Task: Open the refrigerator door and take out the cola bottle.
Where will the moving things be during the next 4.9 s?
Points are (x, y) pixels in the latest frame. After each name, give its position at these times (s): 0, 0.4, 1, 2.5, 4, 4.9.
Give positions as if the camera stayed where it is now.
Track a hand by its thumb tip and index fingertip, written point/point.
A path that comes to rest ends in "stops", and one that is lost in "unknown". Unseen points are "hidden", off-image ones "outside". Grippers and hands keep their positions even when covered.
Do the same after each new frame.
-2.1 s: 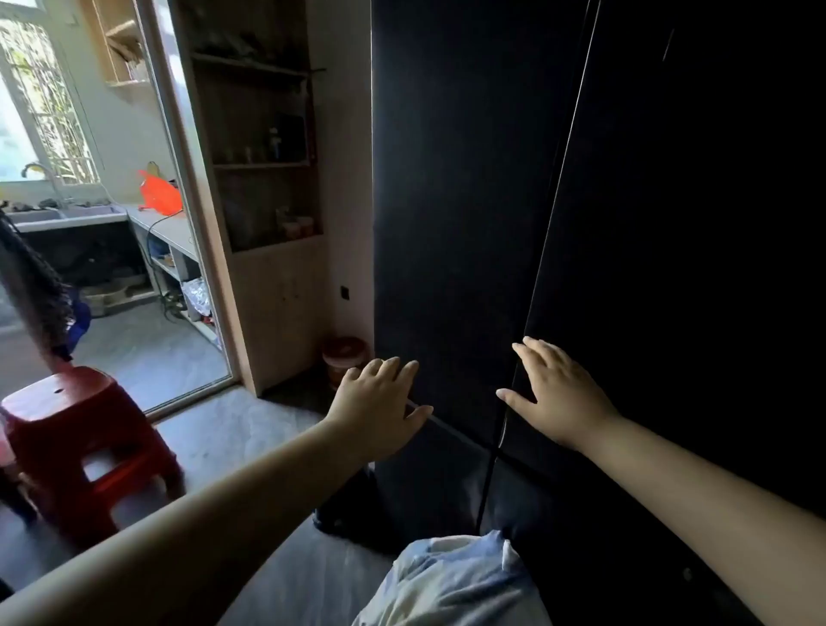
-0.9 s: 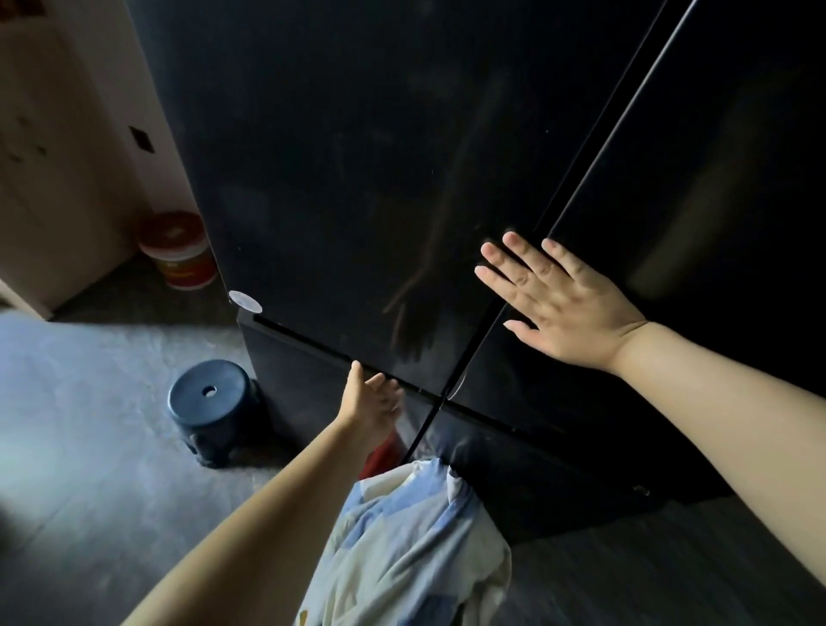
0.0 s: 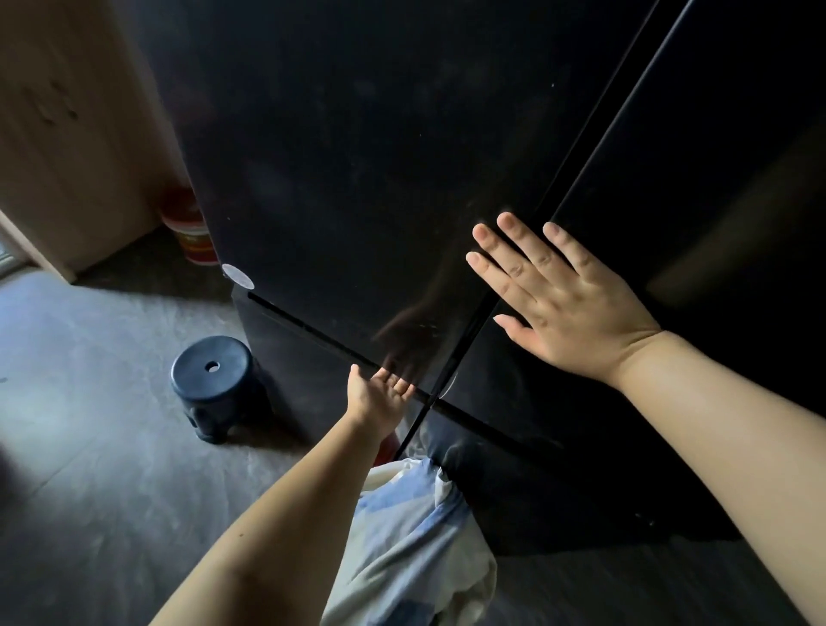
black refrigerator door: (368, 161) (265, 169) (205, 103) hidden hidden outside
left hand: (357, 362)/(399, 356) (354, 361)/(397, 372) (340, 369)/(381, 393) (277, 344)/(349, 292) outside outside
right hand: (494, 309)/(470, 245) (490, 319)/(468, 246) (438, 362)/(514, 297) (361, 390)/(374, 319) (45, 437)/(35, 351) (32, 362)/outside

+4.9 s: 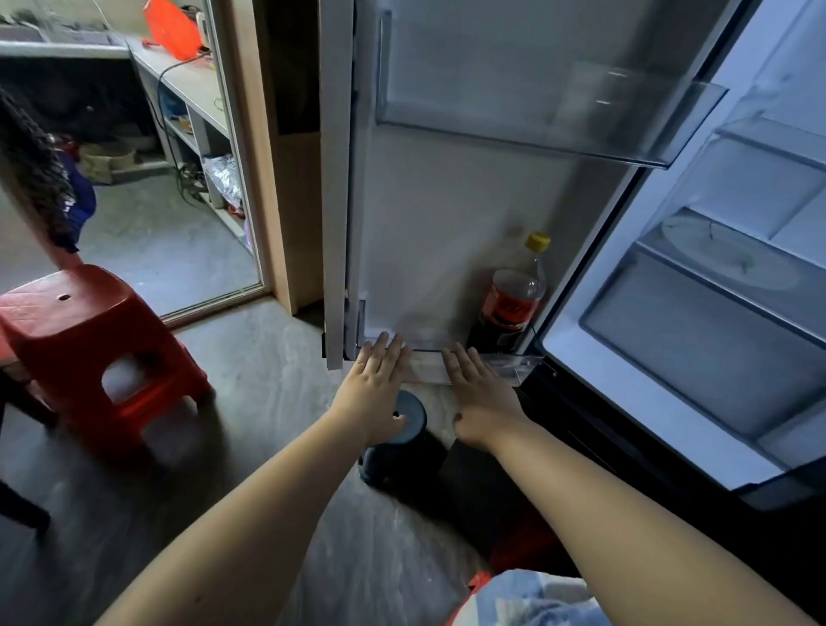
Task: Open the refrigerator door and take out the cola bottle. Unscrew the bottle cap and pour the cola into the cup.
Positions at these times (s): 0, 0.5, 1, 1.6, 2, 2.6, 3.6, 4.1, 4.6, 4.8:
black refrigerator door: (490, 174) (493, 163) (493, 166) (487, 166) (478, 158) (483, 165) (483, 165) hidden hidden hidden
cola bottle with red label: (508, 305) (508, 305) (510, 310) (514, 325) (541, 322) (588, 421) (180, 625) outside outside outside
yellow bottle cap: (537, 241) (535, 241) (544, 266) (555, 296) (612, 263) (645, 341) (140, 529) outside hidden outside
left hand: (413, 407)/(407, 338) (413, 409)/(408, 337) (404, 407)/(406, 336) (405, 410)/(406, 340) (411, 414)/(406, 338) (616, 532)/(556, 376) outside unknown
right hand: (454, 406)/(447, 342) (535, 272)/(543, 228) (534, 269)/(528, 231) (537, 307)/(555, 289) (593, 288)/(621, 260) (698, 432)/(709, 382) unknown

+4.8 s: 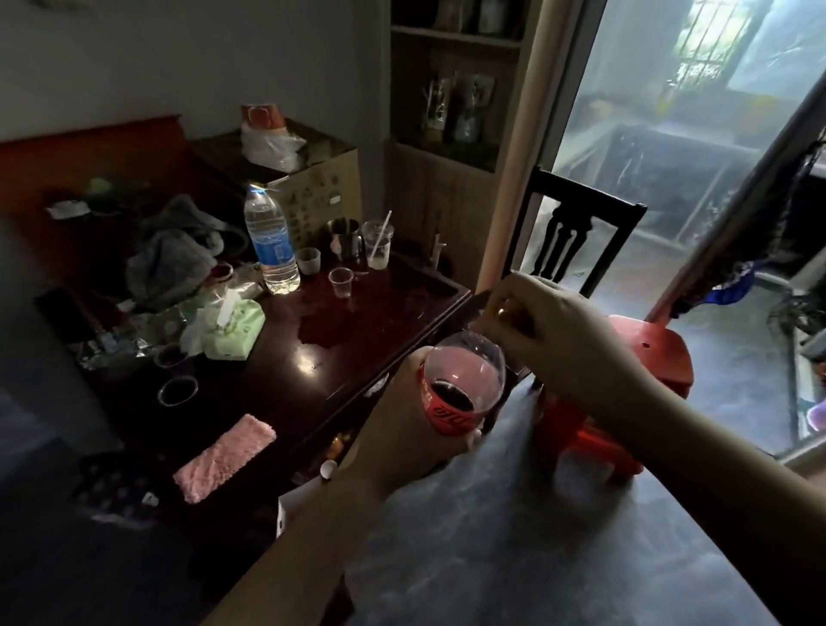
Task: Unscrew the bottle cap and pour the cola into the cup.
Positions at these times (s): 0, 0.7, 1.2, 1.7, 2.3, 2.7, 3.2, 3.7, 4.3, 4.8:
cola bottle with red label: (458, 387) (390, 307) (333, 268) (348, 229) (363, 216) (362, 222) stops
yellow bottle cap: (508, 312) (402, 249) (342, 216) (349, 182) (358, 169) (361, 173) (363, 178) stops
left hand: (482, 434)/(454, 346) (413, 347)/(378, 293) (359, 296)/(318, 259) (368, 257)/(328, 231) (379, 245)/(342, 216) (377, 249)/(342, 225) stops
right hand: (469, 324)/(488, 313) (382, 256)/(396, 252) (324, 222)/(338, 211) (337, 188)/(348, 181) (354, 175)/(356, 172) (356, 182)/(367, 176) (362, 182)/(362, 179) (368, 186)/(362, 181) (366, 188)/(360, 182) (365, 183)/(367, 182)

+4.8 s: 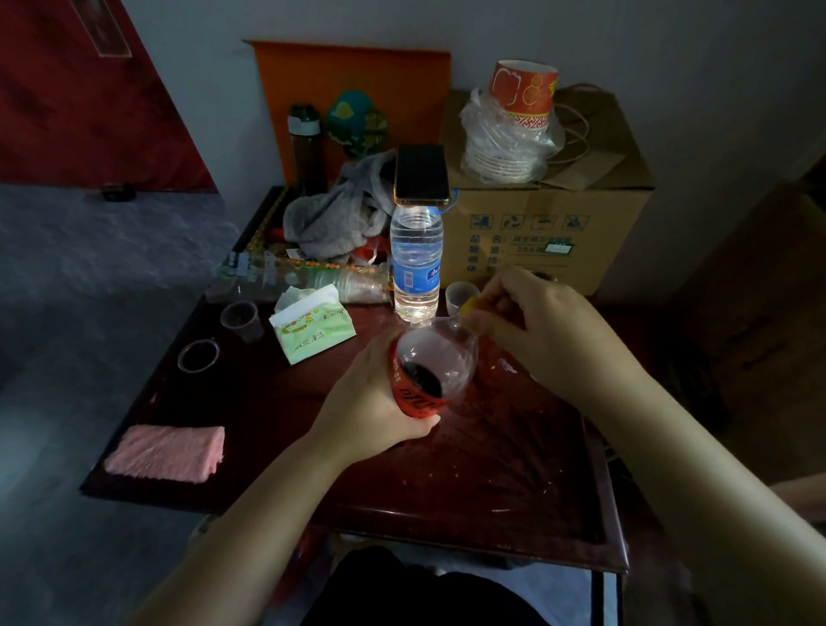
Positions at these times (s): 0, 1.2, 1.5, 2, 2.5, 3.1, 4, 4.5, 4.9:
cola bottle with red label: (429, 372) (423, 382) (421, 389) (425, 390) (430, 389) (426, 392) (391, 380) (387, 375) (394, 368)
yellow bottle cap: (471, 308) (466, 323) (469, 333) (473, 334) (480, 331) (476, 335) (547, 385) (558, 401) (565, 404)
left hand: (439, 420)/(419, 335) (430, 431)/(415, 345) (429, 436)/(413, 351) (434, 438)/(418, 353) (437, 439)/(421, 353) (432, 442)/(417, 353) (396, 419)/(388, 358) (392, 407)/(386, 342) (396, 403)/(394, 348)
right hand: (461, 315)/(485, 307) (460, 326)/(477, 309) (463, 347)/(447, 288) (471, 347)/(459, 305) (473, 340)/(468, 314) (469, 350)/(462, 318) (536, 399)/(534, 373) (546, 414)/(543, 388) (552, 415)/(552, 390)

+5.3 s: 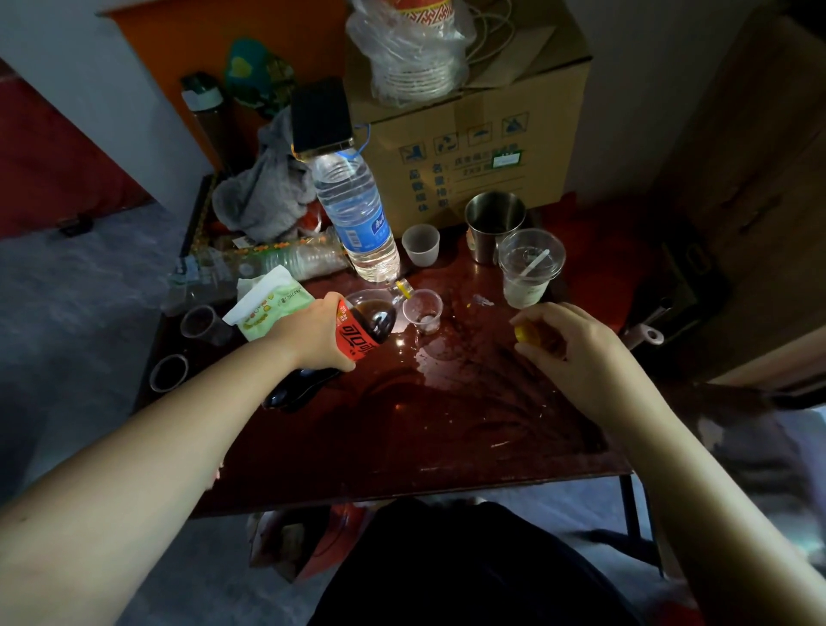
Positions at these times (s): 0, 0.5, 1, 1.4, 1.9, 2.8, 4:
yellow bottle cap: (527, 333) (527, 334) (523, 336) (520, 335) (523, 334) (519, 345) (384, 249)
left hand: (357, 368)/(346, 315) (354, 369)/(339, 316) (351, 369)/(337, 318) (348, 369)/(335, 316) (347, 369)/(336, 316) (344, 384)/(334, 326) (378, 381)/(343, 305)
right hand: (516, 348)/(510, 322) (516, 350)/(511, 323) (513, 350)/(507, 325) (510, 349)/(504, 324) (512, 349)/(508, 324) (509, 360)/(504, 335) (383, 269)/(369, 242)

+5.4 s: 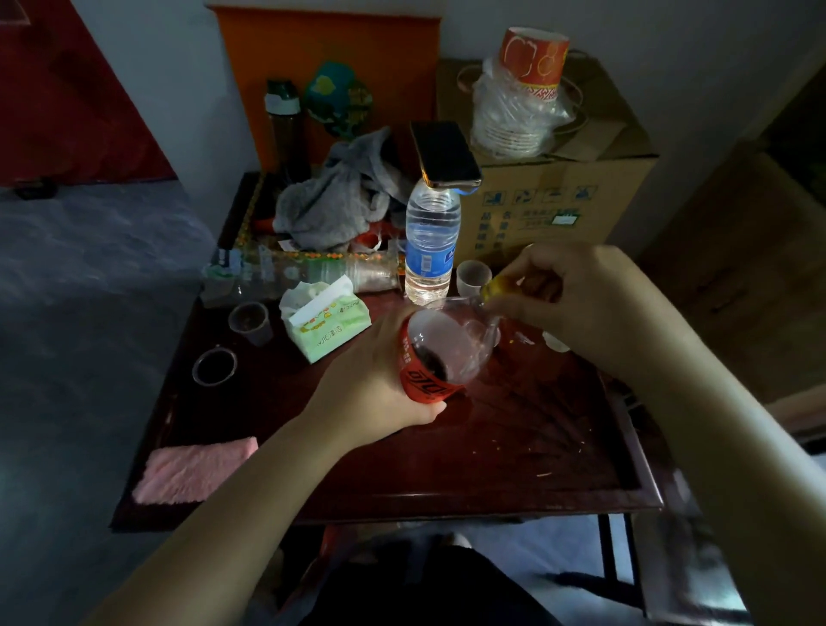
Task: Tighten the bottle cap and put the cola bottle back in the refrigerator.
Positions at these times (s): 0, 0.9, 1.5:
cola bottle with red label: (439, 354) (333, 383) (343, 395)
yellow bottle cap: (494, 292) (387, 329) (405, 356)
left hand: (447, 408)/(430, 315) (346, 440)/(348, 334) (342, 447)/(361, 343)
right hand: (484, 303)/(498, 288) (373, 336)/(396, 291) (375, 356)/(418, 332)

